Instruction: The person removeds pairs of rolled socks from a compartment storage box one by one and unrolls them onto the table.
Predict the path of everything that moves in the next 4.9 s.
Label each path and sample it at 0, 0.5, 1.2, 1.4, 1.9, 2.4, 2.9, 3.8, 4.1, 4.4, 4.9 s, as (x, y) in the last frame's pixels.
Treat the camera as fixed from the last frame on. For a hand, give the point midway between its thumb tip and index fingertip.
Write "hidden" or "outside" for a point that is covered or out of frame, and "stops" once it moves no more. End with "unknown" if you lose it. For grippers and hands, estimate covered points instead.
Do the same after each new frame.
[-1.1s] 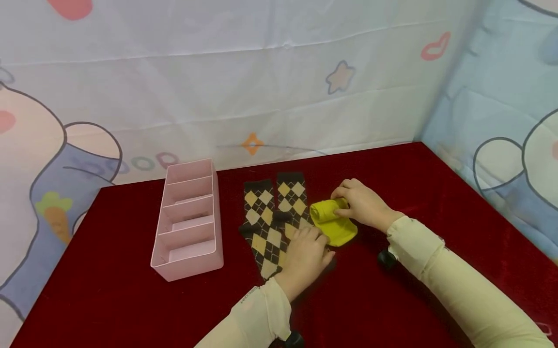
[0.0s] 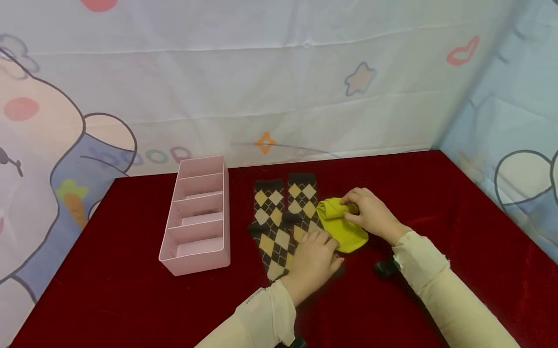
yellow sock with cartoon cuff: (342, 224) (341, 223) (341, 222) (341, 221) (341, 220) (341, 220) (341, 219) (339, 215) stops
right hand: (337, 207) (336, 206) (336, 198) (336, 194) (331, 190) (330, 193) (328, 190) (329, 181) stops

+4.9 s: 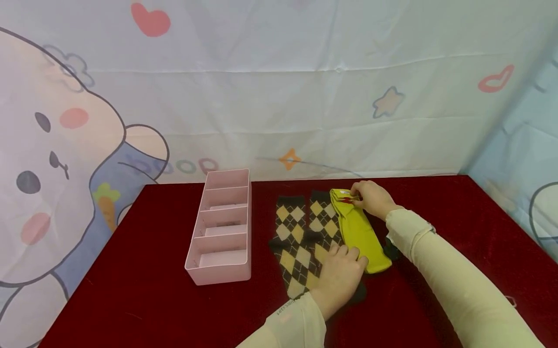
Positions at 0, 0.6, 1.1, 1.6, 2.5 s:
right hand: (347, 199) (348, 191) (347, 185) stops

